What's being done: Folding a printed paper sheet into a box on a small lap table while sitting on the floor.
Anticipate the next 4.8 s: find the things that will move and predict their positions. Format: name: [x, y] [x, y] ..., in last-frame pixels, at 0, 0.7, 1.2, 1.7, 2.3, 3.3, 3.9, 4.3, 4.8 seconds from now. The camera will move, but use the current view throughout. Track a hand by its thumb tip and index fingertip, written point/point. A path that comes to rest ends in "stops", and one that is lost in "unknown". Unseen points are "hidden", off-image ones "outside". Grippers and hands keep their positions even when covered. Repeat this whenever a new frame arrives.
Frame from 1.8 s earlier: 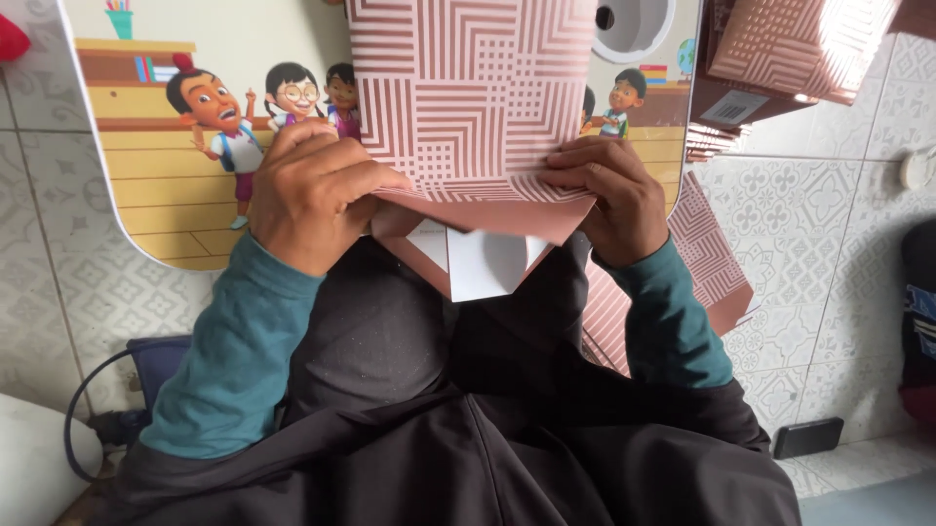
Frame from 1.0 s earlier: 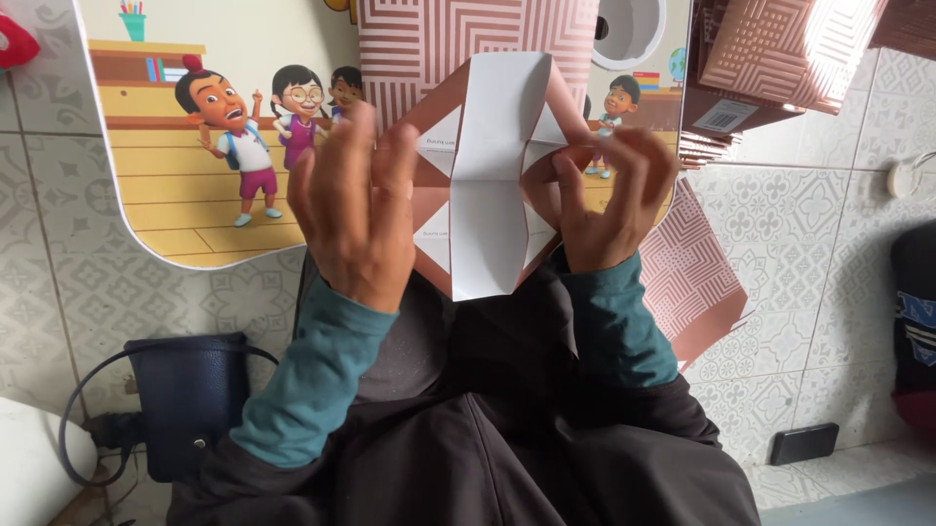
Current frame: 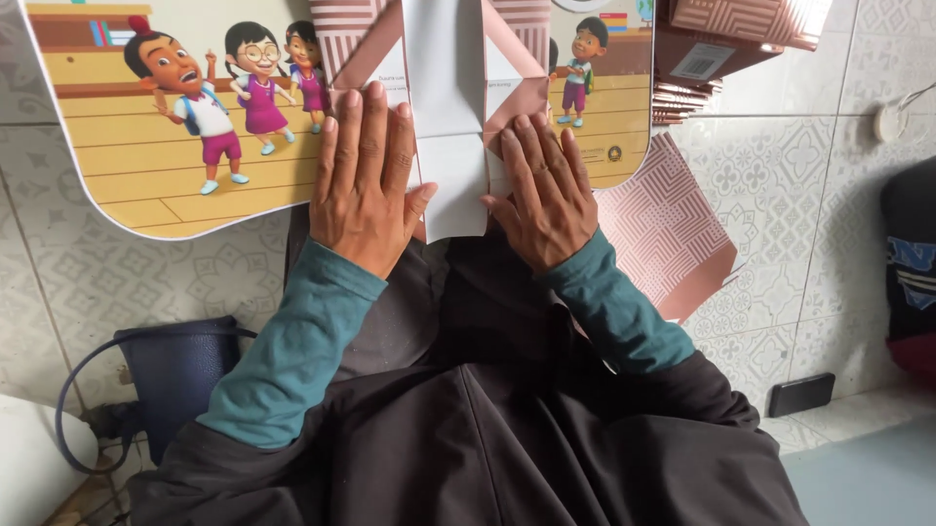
pink patterned paper bag: [436, 80] [421, 83] [431, 71] [423, 73] [417, 70] [428, 76] [435, 67] [425, 73] [424, 83]
left hand: [435, 179]/[404, 107] [432, 181]/[410, 105] [381, 109]/[368, 44] [382, 111]/[396, 110] [413, 191]/[395, 139] [384, 178]/[416, 146] [413, 213]/[404, 185] [389, 134]/[408, 120] [402, 134]/[419, 137]
right hand: [477, 195]/[508, 134] [426, 186]/[419, 131] [517, 100]/[524, 28] [523, 109]/[508, 95] [378, 155]/[371, 108] [500, 232]/[508, 162] [508, 215]/[513, 172] [496, 161]/[510, 142] [361, 215]/[346, 201]

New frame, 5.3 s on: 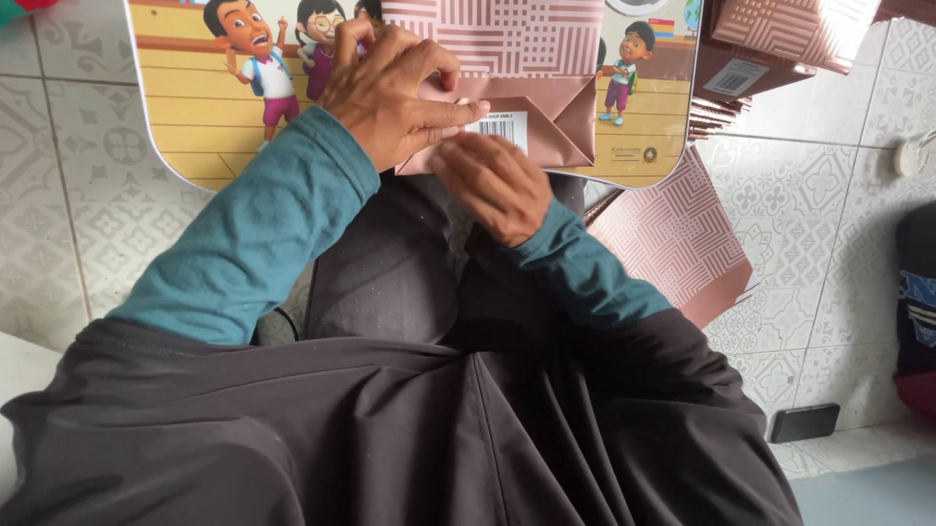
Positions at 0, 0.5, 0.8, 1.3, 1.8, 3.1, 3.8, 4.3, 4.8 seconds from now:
pink patterned paper bag: [494, 61] [504, 63] [490, 39] [492, 38] [503, 52] outside [899, 3] outside outside
left hand: [465, 116]/[476, 113] [468, 112]/[478, 112] [473, 116]/[492, 99] [465, 123]/[506, 90] [559, 176]/[566, 122] [357, 96]/[345, 71] outside outside [739, 16]/outside
right hand: [449, 171]/[436, 158] [551, 166]/[550, 157] [538, 181]/[538, 137] [536, 160]/[546, 110] [582, 199]/[611, 145] [553, 134]/[561, 133] outside [880, 20]/[895, 10] [867, 22]/[887, 7]

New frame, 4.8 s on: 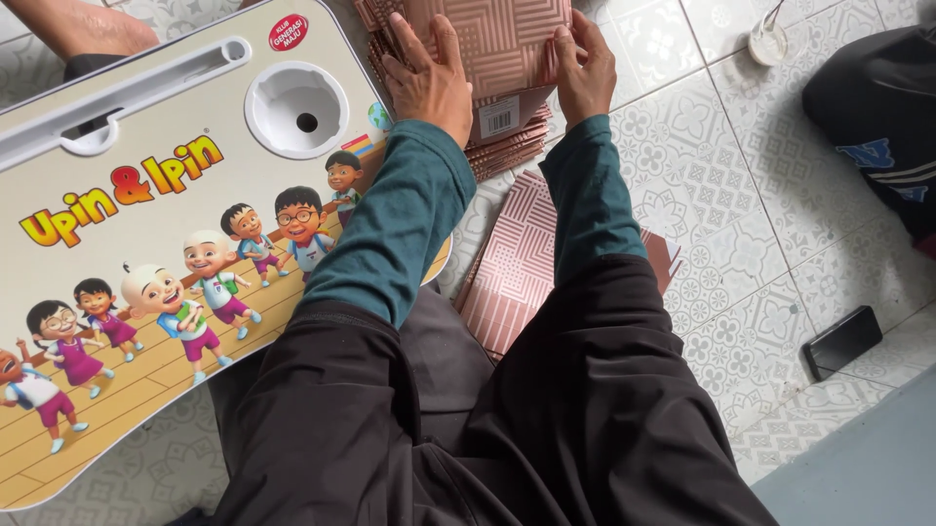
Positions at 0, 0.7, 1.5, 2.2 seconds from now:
pink patterned paper bag: [529, 260] [550, 272] [548, 274] [561, 272]
left hand: [461, 82]/[436, 13] [478, 301]/[461, 256] [472, 304]/[453, 275] [472, 300]/[459, 273]
right hand: [561, 30]/[573, 7] [585, 314]/[627, 305] [600, 331]/[621, 327] [636, 325]/[633, 322]

